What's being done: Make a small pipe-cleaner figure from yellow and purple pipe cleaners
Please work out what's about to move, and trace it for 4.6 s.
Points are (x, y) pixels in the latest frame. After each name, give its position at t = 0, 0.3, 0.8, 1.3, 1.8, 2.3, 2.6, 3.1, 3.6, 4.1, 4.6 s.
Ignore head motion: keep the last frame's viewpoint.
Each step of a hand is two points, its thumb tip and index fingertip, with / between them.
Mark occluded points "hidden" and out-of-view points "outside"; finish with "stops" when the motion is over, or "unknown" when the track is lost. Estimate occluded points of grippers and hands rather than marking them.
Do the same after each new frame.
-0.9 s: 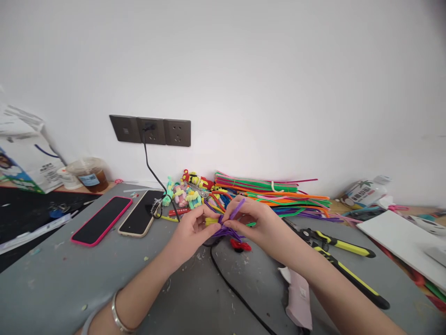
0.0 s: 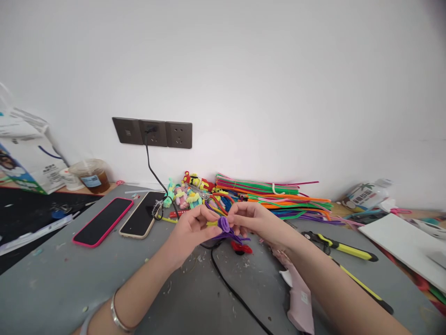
yellow and purple pipe-cleaner figure: (221, 223) (214, 218) (222, 231) (228, 228) (218, 212) (229, 217) (260, 223) (278, 241) (231, 235) (230, 227) (212, 216)
left hand: (223, 228)/(211, 224) (215, 213)/(204, 218) (226, 233)/(224, 236) (228, 232)/(217, 226) (217, 216)/(207, 218) (220, 223)/(217, 217) (216, 221)/(217, 217) (224, 231)/(225, 232) (230, 243)/(224, 240) (228, 230)/(225, 249) (214, 209)/(214, 232)
right hand: (225, 218)/(231, 223) (225, 227)/(224, 230) (228, 233)/(231, 240) (227, 217)/(232, 223) (218, 221)/(221, 224) (231, 218)/(231, 222) (265, 223)/(260, 225) (285, 244)/(275, 242) (238, 242)/(231, 233) (245, 214)/(246, 218) (266, 189)/(267, 198)

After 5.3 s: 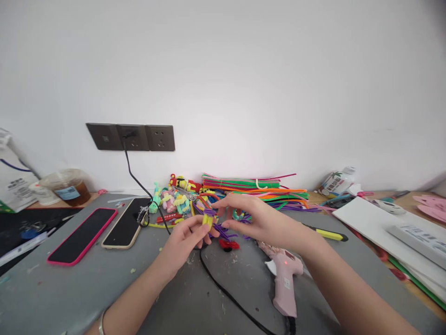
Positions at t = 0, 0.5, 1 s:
yellow and purple pipe-cleaner figure: (208, 219) (213, 232) (213, 226)
left hand: (212, 223)/(214, 229) (220, 240)/(204, 240) (218, 235)/(213, 229)
right hand: (224, 220)/(213, 211) (222, 226)/(214, 228) (218, 220)/(209, 217)

